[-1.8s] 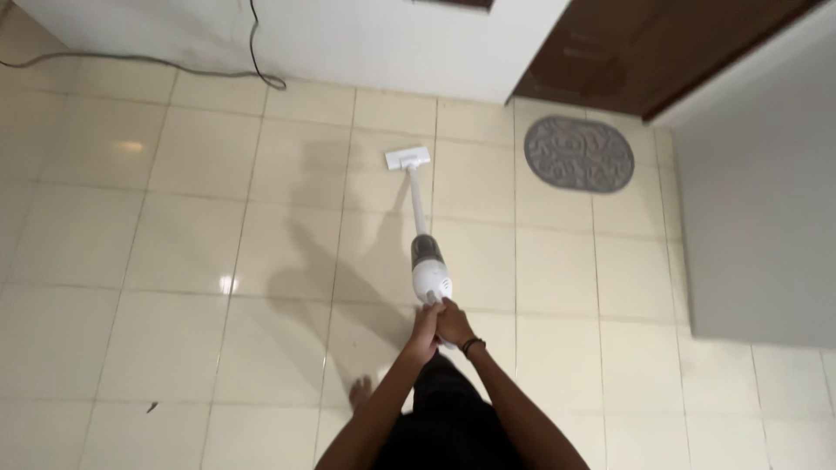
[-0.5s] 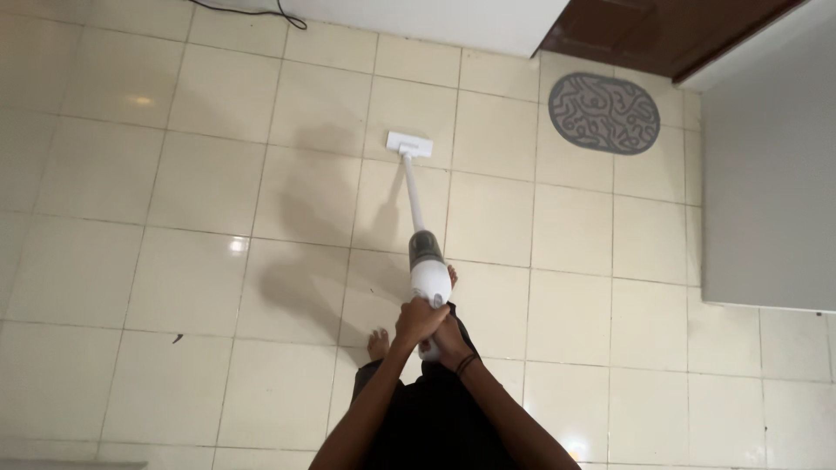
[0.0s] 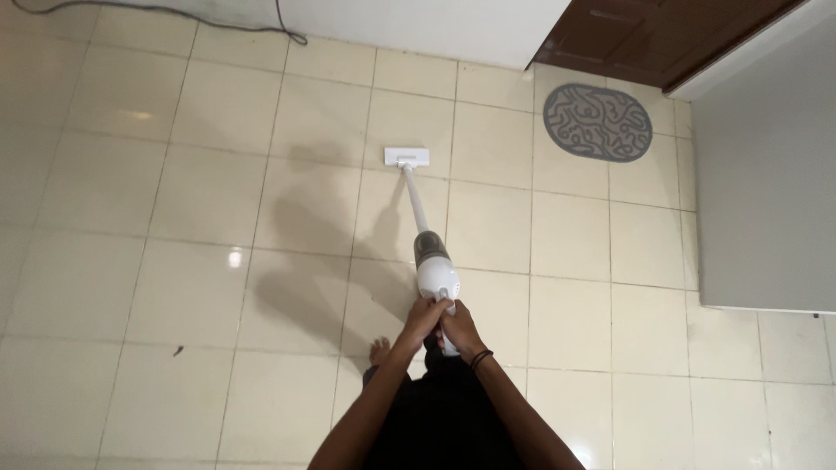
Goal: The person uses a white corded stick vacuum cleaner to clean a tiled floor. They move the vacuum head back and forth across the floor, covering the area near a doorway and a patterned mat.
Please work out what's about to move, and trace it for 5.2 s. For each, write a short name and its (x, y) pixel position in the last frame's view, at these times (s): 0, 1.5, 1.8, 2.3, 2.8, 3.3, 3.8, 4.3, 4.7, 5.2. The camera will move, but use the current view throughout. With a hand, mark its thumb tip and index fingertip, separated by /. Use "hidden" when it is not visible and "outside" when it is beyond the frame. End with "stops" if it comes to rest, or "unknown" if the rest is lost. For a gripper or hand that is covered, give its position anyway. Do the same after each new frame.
white stick vacuum cleaner: (428, 244) (413, 208) (405, 250) (407, 251) (402, 208) (393, 180) (387, 233) (379, 269) (379, 241) (359, 189)
left hand: (449, 303)/(449, 312) (436, 265)/(423, 273) (428, 310)/(413, 309) (432, 313)/(429, 314) (424, 264)/(423, 271) (424, 236)/(388, 215) (417, 301)/(376, 277) (404, 330)/(364, 306) (402, 305)/(379, 292) (380, 246)/(353, 228)
right hand: (440, 309)/(439, 312) (421, 273)/(415, 277) (411, 319)/(406, 320) (417, 315)/(415, 320) (418, 268)/(414, 273) (415, 223)/(394, 235) (407, 288)/(388, 300) (388, 334)/(384, 341) (389, 304)/(395, 306) (365, 238)/(360, 253)

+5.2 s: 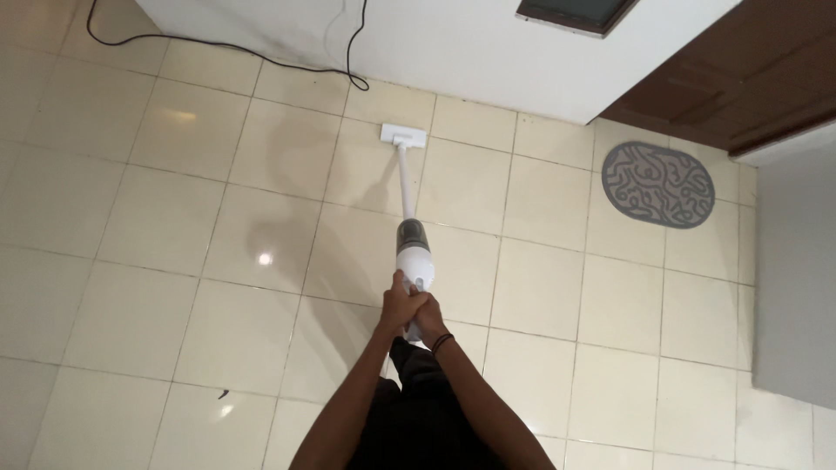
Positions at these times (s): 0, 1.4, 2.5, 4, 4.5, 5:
white stick vacuum cleaner: (411, 232) (384, 297) (362, 226) (344, 270) (333, 238) (332, 250)
left hand: (425, 293)/(399, 268) (398, 353)/(380, 340) (378, 290)/(348, 257) (361, 333)/(325, 305) (345, 300)/(318, 273) (344, 319)/(312, 288)
right hand: (413, 284)/(406, 297) (383, 377)/(396, 365) (361, 288)/(356, 291) (337, 342)/(336, 345) (325, 307)/(323, 305) (326, 323)/(327, 323)

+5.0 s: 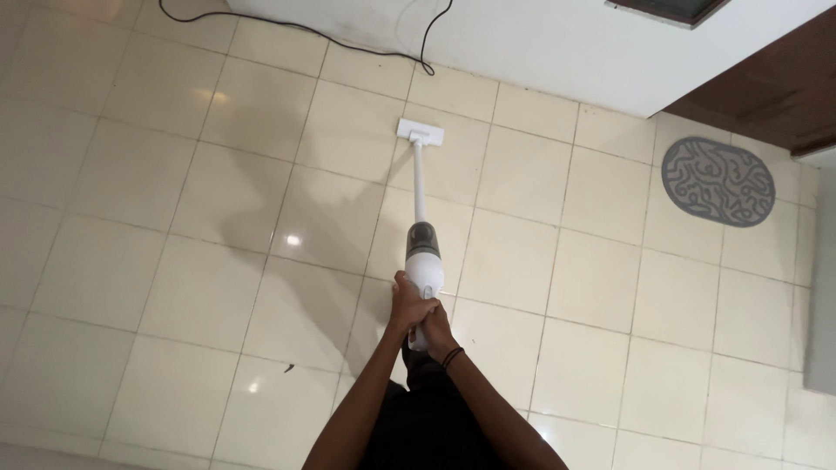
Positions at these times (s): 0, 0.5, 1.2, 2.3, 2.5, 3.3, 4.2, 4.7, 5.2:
white stick vacuum cleaner: (422, 235) (413, 289) (409, 269) (433, 241) (431, 270) (431, 288) (458, 232) (484, 292) (504, 346)
left hand: (435, 301)/(401, 271) (427, 355)/(396, 325) (413, 341)/(392, 304) (445, 305)/(412, 281) (442, 338)/(401, 295) (441, 360)/(413, 318) (460, 288)/(441, 281) (484, 343)/(480, 339) (518, 409)/(475, 366)
right hand: (419, 305)/(418, 305) (407, 364)/(405, 357) (393, 340)/(389, 336) (431, 317)/(430, 314) (428, 347)/(427, 345) (420, 363)/(415, 366) (452, 308)/(464, 290) (476, 372)/(488, 352) (494, 427)/(503, 417)

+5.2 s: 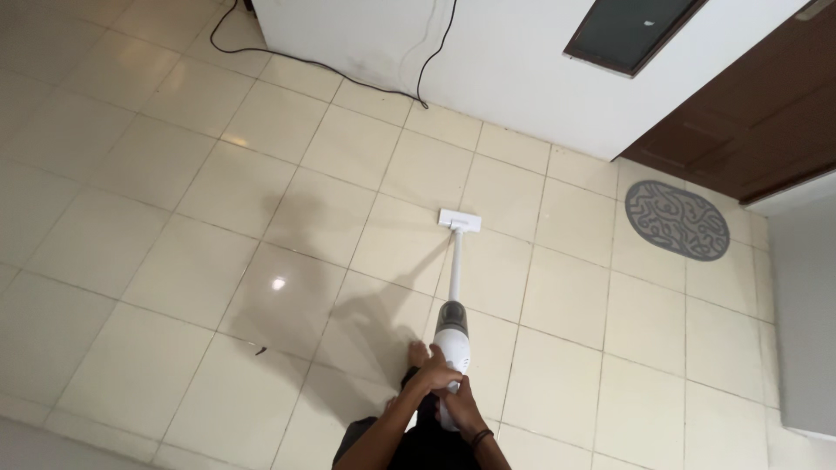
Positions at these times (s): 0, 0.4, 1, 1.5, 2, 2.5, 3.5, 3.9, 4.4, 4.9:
white stick vacuum cleaner: (452, 313) (450, 291) (464, 236) (469, 245) (476, 279) (495, 283) (565, 235) (559, 250) (578, 311) (604, 342)
left hand: (463, 376)/(427, 338) (457, 366)/(439, 315) (461, 297)/(445, 258) (462, 300)/(447, 292) (463, 329)/(460, 321) (492, 340)/(468, 308) (557, 281)/(551, 292) (559, 302)/(554, 313) (575, 366)/(571, 376) (605, 403)/(590, 407)
right hand: (436, 384)/(447, 379) (433, 367)/(432, 360) (442, 299)/(445, 294) (455, 308)/(464, 300) (455, 342)/(469, 337) (478, 345)/(480, 344) (573, 285)/(561, 289) (557, 313)/(562, 305) (578, 385)/(584, 371) (616, 415)/(607, 409)

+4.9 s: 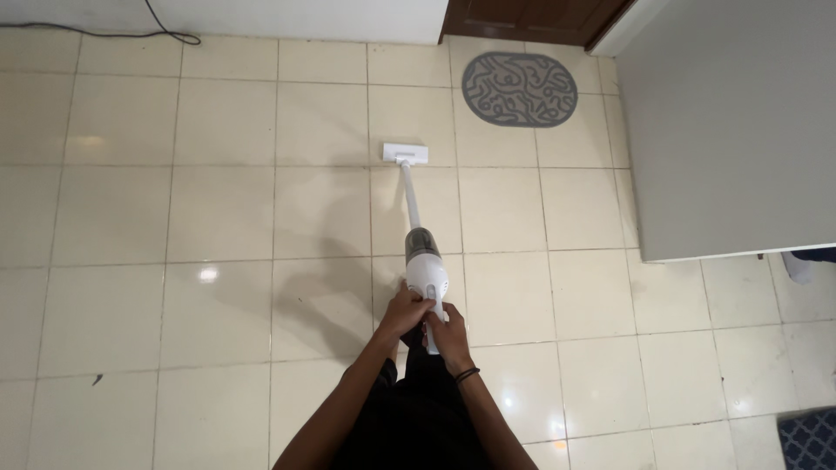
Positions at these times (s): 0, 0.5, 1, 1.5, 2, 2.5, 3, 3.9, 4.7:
white stick vacuum cleaner: (419, 242) (425, 191) (438, 136) (442, 167) (453, 218) (494, 218) (494, 182) (488, 114) (512, 72)
left hand: (432, 301)/(425, 308) (437, 245)/(427, 252) (443, 189)/(443, 199) (445, 220)/(455, 223) (454, 268)/(462, 277) (510, 272)/(505, 281) (511, 240)/(507, 245) (520, 160)/(522, 174) (564, 107)/(561, 118)
right hand: (426, 311)/(427, 306) (436, 251)/(429, 255) (441, 192)/(439, 196) (444, 230)/(456, 223) (450, 289)/(463, 268) (505, 285)/(511, 274) (508, 250)/(507, 246) (523, 164)/(526, 156) (585, 101)/(569, 89)

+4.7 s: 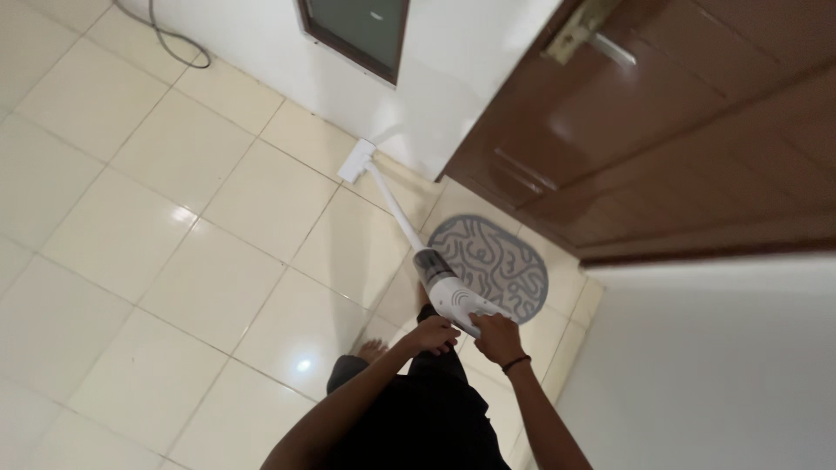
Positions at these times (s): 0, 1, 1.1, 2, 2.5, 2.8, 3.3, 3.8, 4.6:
white stick vacuum cleaner: (428, 261) (362, 185) (339, 184) (157, 203) (116, 212) (92, 216) outside outside outside
left hand: (459, 329)/(456, 332) (407, 217)/(420, 218) (385, 211)/(400, 214) (221, 220)/(220, 227) (197, 215)/(212, 214) (172, 212)/(188, 207) (83, 195)/(101, 191) outside outside
right hand: (479, 340)/(471, 316) (421, 234)/(416, 214) (397, 230)/(389, 208) (218, 238)/(217, 223) (198, 228)/(196, 212) (171, 228)/(169, 214) (83, 208)/(76, 194) outside outside

